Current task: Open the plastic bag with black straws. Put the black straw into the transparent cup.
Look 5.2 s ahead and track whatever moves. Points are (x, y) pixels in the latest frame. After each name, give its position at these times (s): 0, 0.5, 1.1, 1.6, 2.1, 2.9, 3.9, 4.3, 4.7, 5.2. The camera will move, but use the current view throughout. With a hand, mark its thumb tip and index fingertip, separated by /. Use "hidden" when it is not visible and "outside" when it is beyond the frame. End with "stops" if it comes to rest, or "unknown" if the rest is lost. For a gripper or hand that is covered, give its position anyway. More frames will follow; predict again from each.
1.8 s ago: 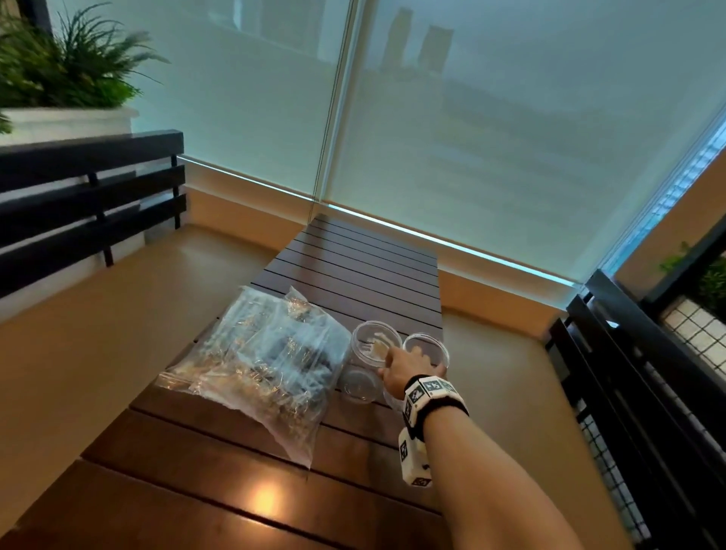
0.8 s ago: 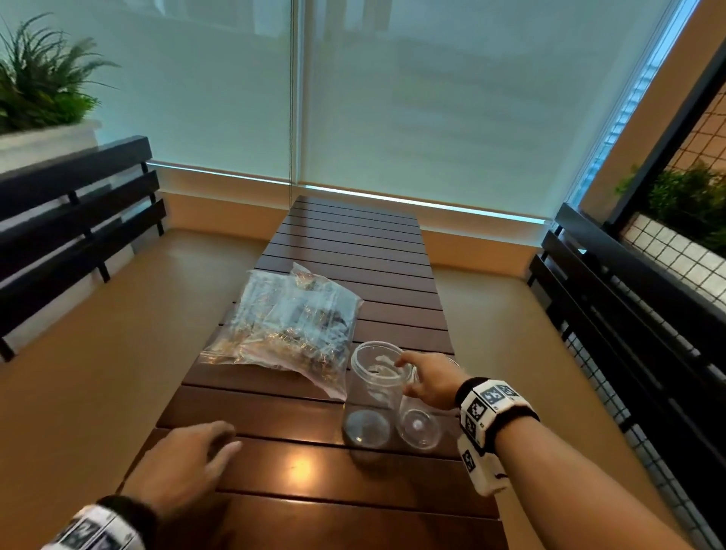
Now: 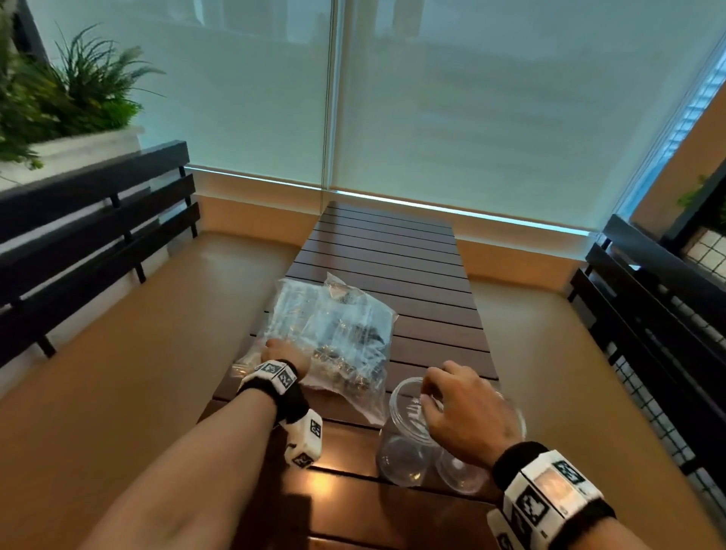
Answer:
clear zip bag of black straws: (327, 352) (310, 351) (304, 370) (319, 370) (316, 366) (302, 350) (288, 377) (291, 376) (299, 381) (284, 400)
left hand: (301, 354)/(278, 344) (302, 292)/(308, 294) (307, 348)/(293, 356) (323, 337)/(314, 342) (308, 347)/(312, 345) (241, 298)/(234, 315) (238, 298)/(244, 304) (296, 445)/(289, 319) (300, 378)/(293, 345) (280, 383)/(278, 357)
right hand: (419, 394)/(422, 397) (313, 377)/(330, 359) (291, 363)/(299, 372) (313, 350)/(313, 352) (309, 350)/(309, 355) (371, 331)/(354, 330) (291, 360)/(290, 326) (290, 343)/(299, 343) (292, 357)/(282, 347) (264, 335)/(265, 313)

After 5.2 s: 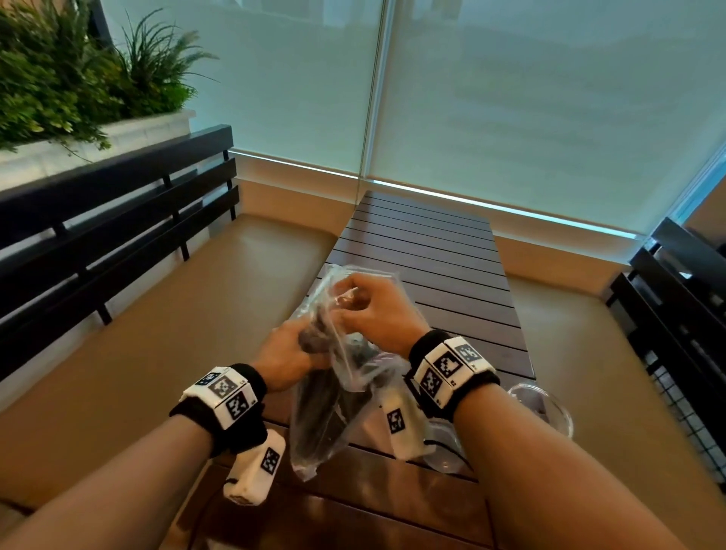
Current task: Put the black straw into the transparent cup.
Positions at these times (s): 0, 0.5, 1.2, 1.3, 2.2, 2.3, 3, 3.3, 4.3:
clear zip bag of black straws: (338, 380) (331, 382) (330, 389) (331, 396) (361, 379) (365, 380) (378, 381) (375, 381) (337, 367)
small bunch of wrapped black straws: hidden hidden (342, 297) (358, 288) (541, 282) (530, 310) (458, 391) (447, 399) (461, 388)
left hand: (342, 364)/(336, 339) (327, 368)/(333, 346) (325, 362)/(330, 361) (333, 360)/(338, 355) (343, 361)/(354, 348) (344, 362)/(359, 349) (357, 363)/(369, 349) (357, 366)/(368, 353) (315, 339)/(334, 341)
right hand: (329, 318)/(331, 298) (306, 323)/(306, 319) (337, 279)/(330, 281) (356, 253)/(353, 255) (581, 194)/(563, 241) (562, 229)/(546, 270) (480, 325)/(461, 362) (462, 346)/(453, 367) (348, 361)/(348, 358)

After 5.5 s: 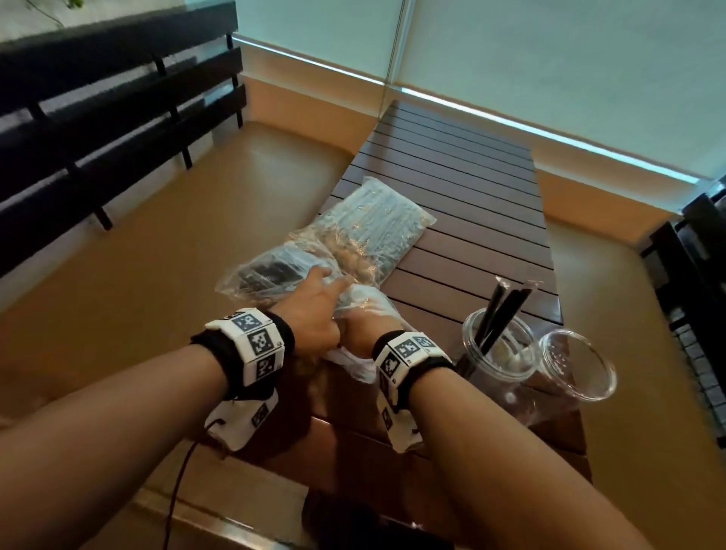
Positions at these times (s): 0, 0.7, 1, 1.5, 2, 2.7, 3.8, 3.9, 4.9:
clear zip bag of black straws: (297, 289) (317, 296) (331, 303) (316, 302) (410, 337) stops
bunch of wrapped black straws: hidden (369, 294) (377, 289) (438, 286) (523, 249) (507, 268) (532, 324) (513, 331) (474, 328)
left hand: (333, 327)/(350, 280) (343, 290)/(353, 281) (346, 289)/(364, 269) (353, 298)/(355, 282) (431, 293)/(425, 220) (504, 283)/(488, 275) (478, 335)/(473, 308) (469, 331)/(471, 317) (469, 316)/(465, 321)

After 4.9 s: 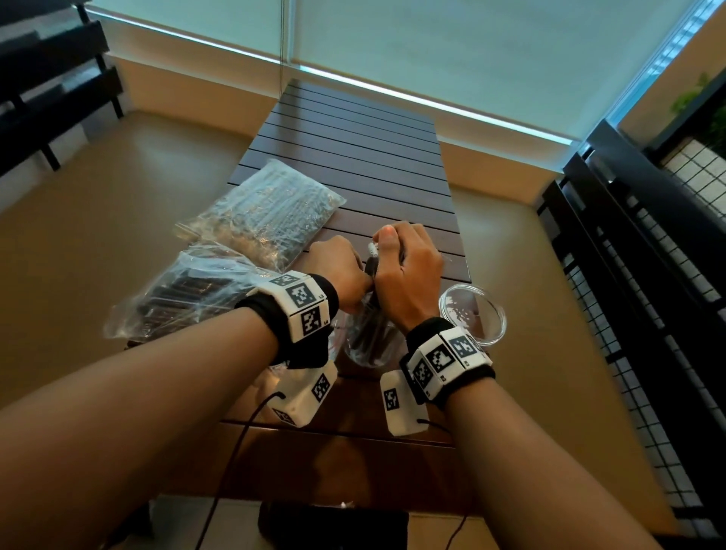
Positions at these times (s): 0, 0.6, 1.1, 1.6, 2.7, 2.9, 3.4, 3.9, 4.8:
clear zip bag of black straws: (210, 297) (225, 300) (231, 295) (212, 314) (205, 304) (183, 302) (200, 298) stops
bunch of wrapped black straws: (372, 297) (385, 290) (396, 285) (396, 285) (396, 285) (396, 285) (396, 285) hidden hidden
bunch of wrapped black straws: hidden hidden hidden hidden (300, 309) (305, 308) (308, 315) (317, 234) (303, 190)
left hand: (369, 285)/(366, 292) (352, 310)/(298, 269) (282, 250)/(284, 254) (287, 268)/(293, 272) (288, 322)/(303, 272) (301, 346)/(319, 263) (322, 331)/(318, 314) (350, 247)/(336, 258) (320, 230)/(296, 229)
right hand: (388, 228)/(377, 243) (351, 223)/(350, 230) (309, 294)/(306, 296) (274, 337)/(277, 319) (289, 318)/(296, 309) (292, 313)/(294, 325) (298, 292)/(307, 318) (368, 257)/(350, 277) (406, 84)/(389, 61)

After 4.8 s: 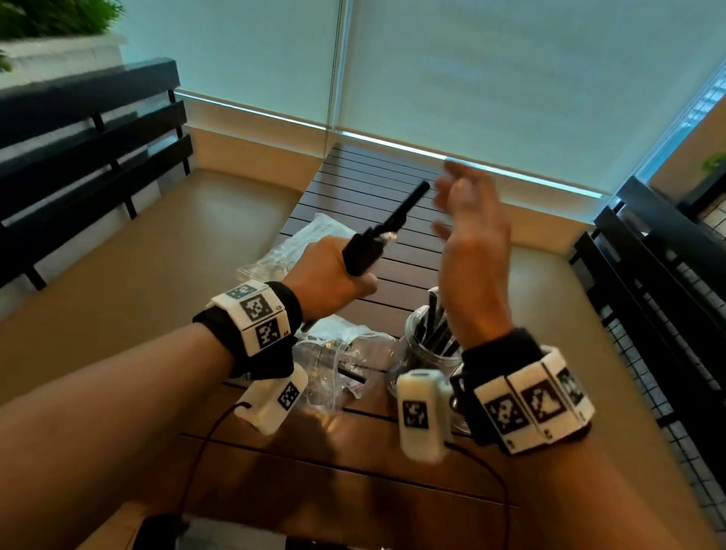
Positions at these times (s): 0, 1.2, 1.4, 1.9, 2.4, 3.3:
bunch of wrapped black straws: (363, 249) (419, 242) (423, 272) (425, 289) (417, 316) (421, 316)
left hand: (374, 283)/(357, 282) (463, 211)/(438, 227) (463, 254)/(440, 263) (446, 284)/(445, 278) (435, 298)/(428, 280) (405, 324)/(408, 318)
right hand: (458, 182)/(442, 160) (401, 324)/(455, 274) (401, 322)/(438, 282) (415, 334)/(446, 287) (435, 272)/(439, 232) (401, 299)/(427, 271)

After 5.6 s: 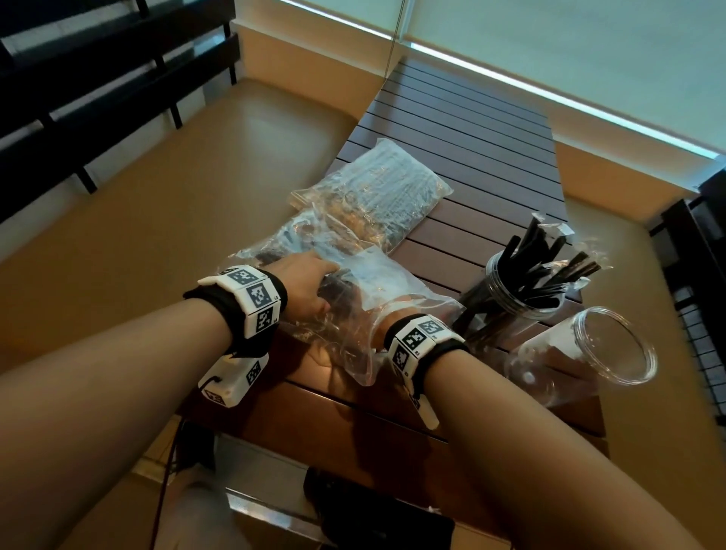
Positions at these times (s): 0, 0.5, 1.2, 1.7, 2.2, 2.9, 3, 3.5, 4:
clear zip bag of black straws: (335, 293) (338, 290) (340, 292) (359, 295) (514, 351) stops
bunch of black straws: hidden hidden (364, 290) (500, 300) (484, 165) (544, 14) (564, 67) (570, 201) (579, 177)
left hand: (329, 303)/(336, 269) (336, 291)/(339, 286) (343, 288)/(339, 278) (338, 286)/(328, 292) (500, 226)/(509, 200) (635, 50)/(586, 86) (624, 118)/(583, 145) (571, 221)/(555, 223) (651, 188)/(609, 204)

